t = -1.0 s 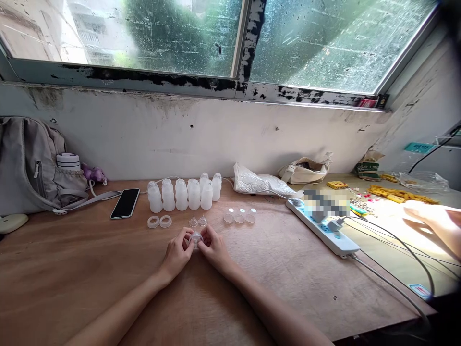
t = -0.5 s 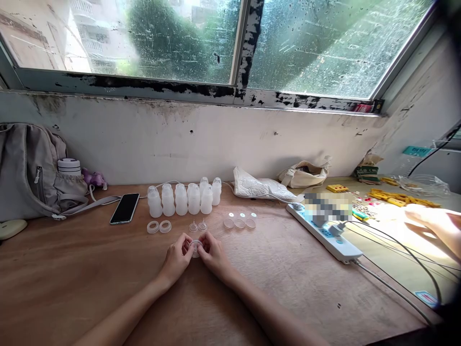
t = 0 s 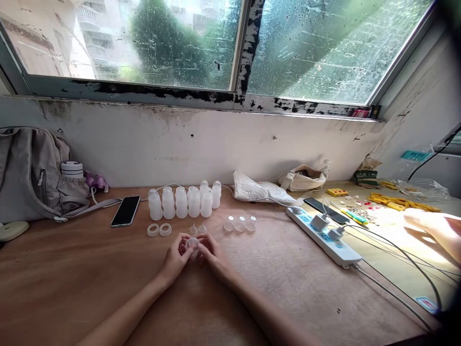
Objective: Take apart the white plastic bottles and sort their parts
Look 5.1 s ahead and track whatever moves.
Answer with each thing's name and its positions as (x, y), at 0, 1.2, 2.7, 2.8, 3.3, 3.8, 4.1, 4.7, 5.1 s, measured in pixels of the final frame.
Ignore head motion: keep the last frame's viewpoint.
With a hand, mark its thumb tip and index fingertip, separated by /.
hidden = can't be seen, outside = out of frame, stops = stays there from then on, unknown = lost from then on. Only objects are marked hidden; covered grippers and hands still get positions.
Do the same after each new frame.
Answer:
white plastic baby bottle: hidden hidden (190, 168) (189, 175) (189, 244) (191, 243) (193, 243) (188, 241) (183, 244)
translucent screw ring: (192, 244) (203, 239) (212, 239) (213, 237) (215, 235) (215, 235) (216, 235) (209, 231) (202, 235)
clear silicone nipple: (194, 243) (207, 238) (216, 237) (217, 235) (219, 234) (219, 235) (220, 234) (214, 230) (208, 234)
left hand: (194, 245)/(192, 242) (194, 234)/(194, 229) (191, 158)/(186, 159) (191, 162)/(186, 162) (192, 229)/(188, 230) (195, 228)/(191, 230) (194, 222)/(192, 228) (192, 251)/(188, 238) (185, 251)/(181, 240)
right hand: (200, 243)/(197, 239) (210, 232)/(212, 238) (217, 226)/(221, 236) (218, 226)/(221, 236) (221, 225)/(222, 230) (221, 226)/(221, 230) (221, 226)/(222, 230) (220, 226)/(217, 228) (214, 231)/(212, 233)

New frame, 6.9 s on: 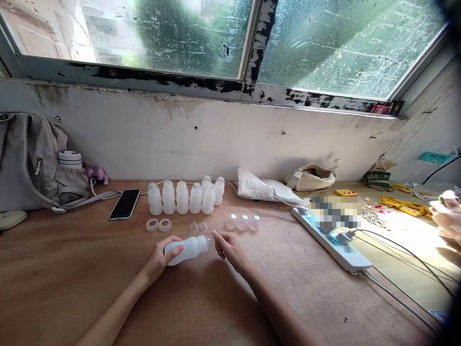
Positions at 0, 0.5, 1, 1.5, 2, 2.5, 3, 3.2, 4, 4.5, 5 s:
white plastic baby bottle: (183, 250) (190, 253) (201, 262) (197, 253) (184, 243) (187, 248) (188, 248) (187, 248) (190, 260) (186, 267) (188, 273)
translucent screw ring: (202, 244) (206, 241) (216, 250) (213, 241) (197, 228) (204, 236) (205, 238) (205, 239) (213, 260) (208, 270) (210, 269)
clear silicone nipple: (209, 242) (212, 237) (223, 244) (219, 237) (203, 222) (210, 232) (212, 234) (212, 236) (222, 261) (218, 270) (218, 269)
clear plastic bottle cap: (254, 223) (254, 223) (254, 223) (254, 223) (253, 221) (229, 225) (214, 234) (213, 235) (223, 261) (219, 270) (220, 271)
left hand: (182, 245)/(184, 247) (198, 265)/(193, 256) (207, 274)/(204, 261) (202, 265)/(199, 249) (181, 241)/(185, 238) (188, 246)/(188, 243) (189, 249)/(189, 242) (188, 250)/(188, 242) (191, 263)/(191, 252) (182, 252)/(185, 260) (183, 265)/(185, 265)
right hand: (214, 232)/(218, 248) (206, 239)/(205, 239) (209, 241)/(209, 238) (210, 234)/(207, 231) (255, 214)/(255, 214) (238, 219)/(234, 221) (220, 229)/(217, 231) (220, 229)/(217, 233) (218, 227)/(208, 248) (211, 232)/(206, 257) (207, 242)/(202, 258)

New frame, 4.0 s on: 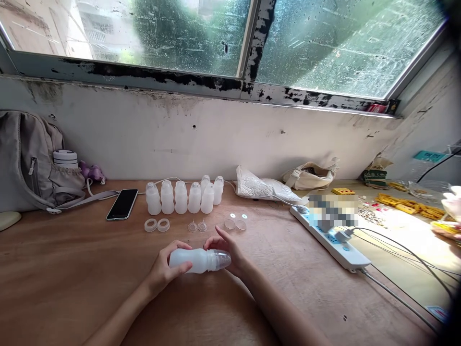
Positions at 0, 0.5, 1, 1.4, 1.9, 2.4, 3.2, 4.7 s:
white plastic baby bottle: (189, 260) (185, 268) (187, 274) (186, 278) (182, 270) (173, 256) (177, 252) (193, 188)
translucent screw ring: (212, 260) (207, 270) (209, 270) (209, 274) (204, 272) (194, 253) (197, 244) hidden
clear silicone nipple: (221, 260) (217, 270) (217, 269) (217, 274) (212, 273) (203, 254) hidden hidden
clear plastic bottle cap: (223, 260) (219, 270) (218, 269) (218, 273) (213, 273) (204, 252) (206, 239) hidden
left hand: (190, 263)/(190, 252) (181, 253)/(183, 260) (182, 266)/(184, 265) (177, 270)/(184, 268) (174, 258)/(181, 259) (163, 243)/(172, 245) (171, 245)/(174, 245) (167, 240)/(169, 227)
right hand: (217, 227)/(207, 248) (210, 232)/(205, 257) (206, 242)/(201, 259) (202, 248)/(199, 262) (204, 240)/(198, 256) (212, 230)/(199, 234) (207, 237)/(204, 246) (192, 180)/(192, 176)

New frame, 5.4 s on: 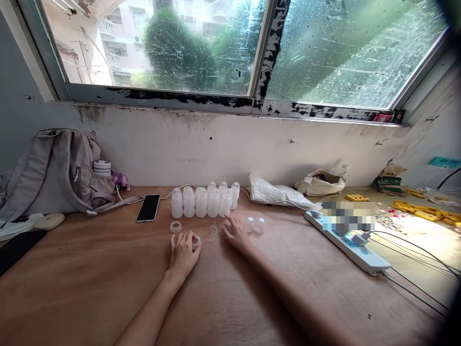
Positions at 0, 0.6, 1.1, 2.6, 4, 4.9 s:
translucent screw ring: (195, 241) (215, 250) (220, 254) (220, 258) stops
clear silicone nipple: (224, 230) (218, 249) (222, 255) (219, 257) stops
left hand: (199, 243)/(197, 240) (218, 256)/(215, 244) (223, 262)/(222, 246) (217, 255)/(215, 257) (217, 257)/(218, 256) (217, 261)/(218, 256)
right hand: (225, 225)/(223, 219) (223, 255)/(217, 241) (227, 246)/(223, 241) (221, 256)/(221, 257) (220, 256)/(219, 255) (219, 258)/(218, 253)

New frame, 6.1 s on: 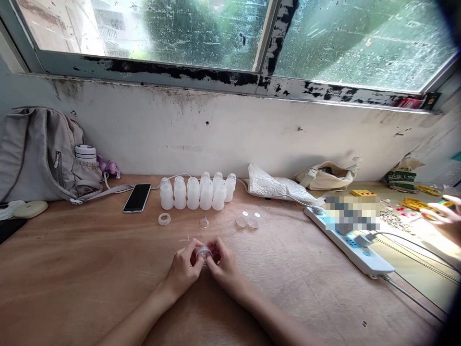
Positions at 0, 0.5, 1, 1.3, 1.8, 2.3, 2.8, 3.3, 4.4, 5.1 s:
translucent screw ring: (203, 253) (195, 251) (201, 249) (200, 247) (203, 251) (179, 237) (176, 233) (175, 234) (165, 230) (180, 231)
clear silicone nipple: (204, 251) (200, 247) (206, 247) (206, 245) (206, 250) (180, 234) (177, 230) (176, 231) (163, 227) (175, 230)
left hand: (202, 254)/(205, 252) (199, 248)/(201, 247) (196, 244)/(204, 239) (207, 248)/(204, 243) (207, 260)/(209, 243) (184, 241)/(185, 231) (178, 236)/(180, 229) (178, 236)/(180, 230) (164, 224)/(171, 224) (177, 226)/(181, 227)
right hand: (208, 254)/(208, 252) (210, 245)/(205, 235) (210, 241)/(208, 244) (211, 239)/(210, 244) (211, 244)/(209, 245) (206, 196)/(202, 194) (188, 176)/(190, 172) (187, 175)/(189, 172) (201, 242)/(202, 216) (211, 247)/(215, 231)

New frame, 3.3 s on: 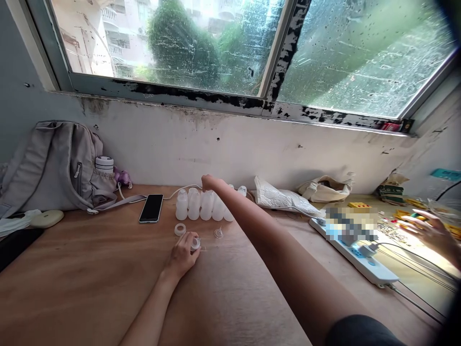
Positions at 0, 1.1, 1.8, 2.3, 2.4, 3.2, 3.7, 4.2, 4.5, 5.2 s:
translucent screw ring: (195, 244) (187, 240) (201, 241) (208, 244) stops
clear silicone nipple: (196, 241) (185, 237) (197, 240) (203, 242) (203, 243) (204, 243) (206, 243) (206, 242) (205, 246) (204, 245)
left hand: (197, 247)/(200, 240) (187, 235)/(191, 235) (200, 237)/(202, 238) (204, 240)/(206, 239) (205, 240)/(205, 240) (209, 242)/(207, 236) (212, 246)/(211, 237) (213, 247)/(208, 233) (215, 248)/(210, 239) (212, 249)/(209, 237)
right hand: (201, 186)/(202, 183) (225, 252)/(223, 227) (233, 257)/(235, 241) (233, 259)/(233, 241) (233, 259)/(233, 241) (232, 258)/(231, 244) (235, 244)/(229, 254) (235, 244)/(228, 256) (234, 246)/(230, 253) (243, 237)/(236, 245)

